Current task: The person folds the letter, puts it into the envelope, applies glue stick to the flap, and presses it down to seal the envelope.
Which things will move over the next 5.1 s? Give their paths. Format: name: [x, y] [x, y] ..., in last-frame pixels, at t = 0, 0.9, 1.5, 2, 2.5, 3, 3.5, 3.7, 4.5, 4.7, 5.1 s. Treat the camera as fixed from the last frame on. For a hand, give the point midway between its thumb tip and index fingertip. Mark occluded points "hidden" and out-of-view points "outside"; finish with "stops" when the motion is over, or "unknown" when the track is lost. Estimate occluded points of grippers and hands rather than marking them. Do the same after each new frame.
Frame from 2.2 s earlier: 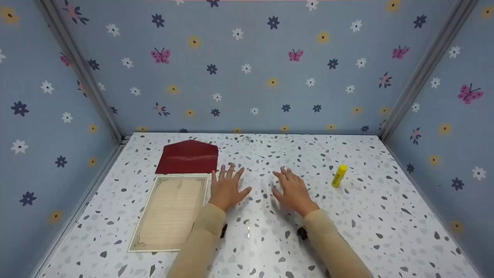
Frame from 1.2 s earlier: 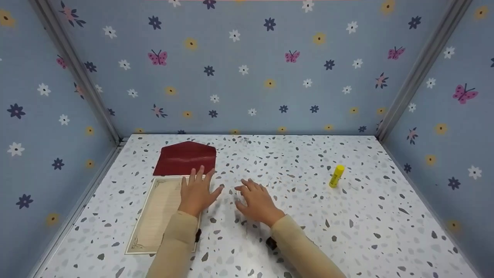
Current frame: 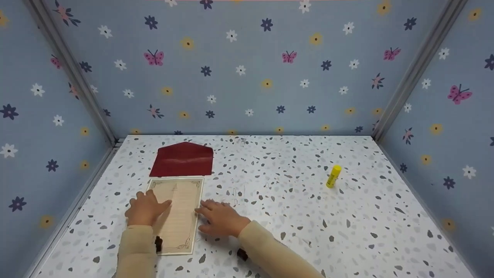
cream letter paper with decorative border: [168, 214] [169, 213] [172, 214] [184, 213] [199, 210] [220, 208] [238, 206] [247, 206] [262, 204] stops
left hand: [156, 194] [151, 202] [154, 206] [166, 204] [179, 203] [198, 204] [217, 204] [223, 203] [238, 201] [237, 202] [236, 210]
right hand: [191, 214] [185, 216] [189, 216] [200, 215] [213, 211] [236, 206] [255, 204] [261, 205] [276, 205] stops

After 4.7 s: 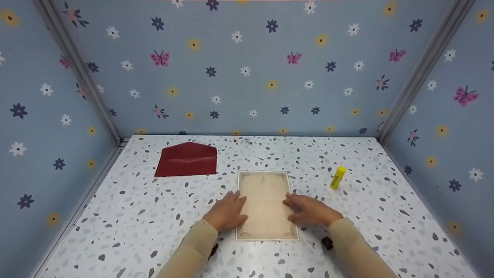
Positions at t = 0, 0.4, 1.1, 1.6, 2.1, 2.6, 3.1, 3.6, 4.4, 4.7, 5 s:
left hand: [241, 202] [240, 210] [243, 225] stops
right hand: [280, 205] [280, 205] [280, 204] [280, 205] [277, 193] [278, 176] [273, 175] [273, 175] [272, 174] [273, 172] [277, 169]

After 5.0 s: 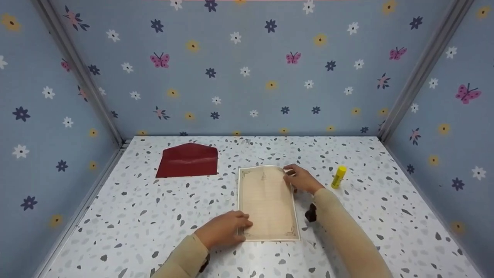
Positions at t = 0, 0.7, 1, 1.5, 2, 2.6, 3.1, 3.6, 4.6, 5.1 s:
cream letter paper with decorative border: [266, 202] [266, 201] [267, 201] [266, 201] [266, 203] [267, 210] [268, 218] stops
left hand: [244, 228] [244, 227] [244, 228] [244, 227] [244, 227] [244, 227] [245, 225] [242, 228] [231, 209] [247, 211]
right hand: [278, 169] [283, 162] [283, 161] [285, 163] [287, 171] [284, 178] [282, 190] [275, 202] [275, 207] [275, 207]

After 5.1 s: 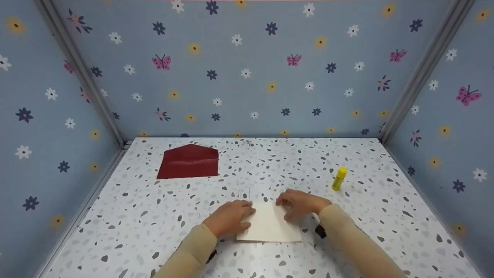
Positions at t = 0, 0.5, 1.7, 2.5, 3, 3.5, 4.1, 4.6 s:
left hand: [247, 212] [258, 212] [257, 211] [243, 209] [239, 210] [239, 207] [242, 208] [244, 209]
right hand: [275, 209] [273, 209] [270, 205] [281, 206] [286, 208] stops

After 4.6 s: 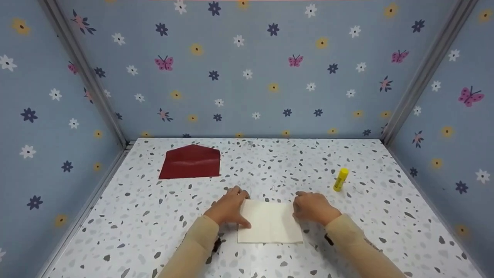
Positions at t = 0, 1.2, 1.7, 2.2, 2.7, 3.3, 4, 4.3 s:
cream letter paper with decorative border: [270, 222] [269, 217] [269, 215] [271, 217] [273, 215] [274, 194] stops
left hand: [245, 209] [246, 200] [246, 192] [251, 192] [248, 189] stops
right hand: [289, 209] [288, 207] [279, 198] [273, 196] [276, 194] [282, 184] [281, 187] [281, 189]

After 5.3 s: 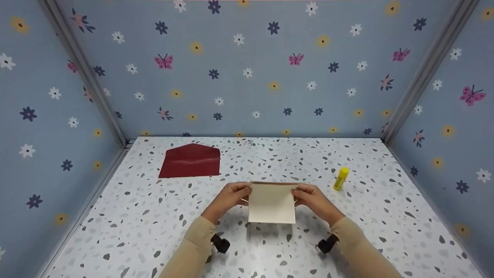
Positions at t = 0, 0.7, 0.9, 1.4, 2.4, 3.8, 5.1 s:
cream letter paper with decorative border: [272, 202] [275, 205] [274, 204] [274, 206] [270, 210] stops
left hand: [249, 185] [249, 187] [249, 186] [252, 188] [260, 189] [259, 192] [250, 187]

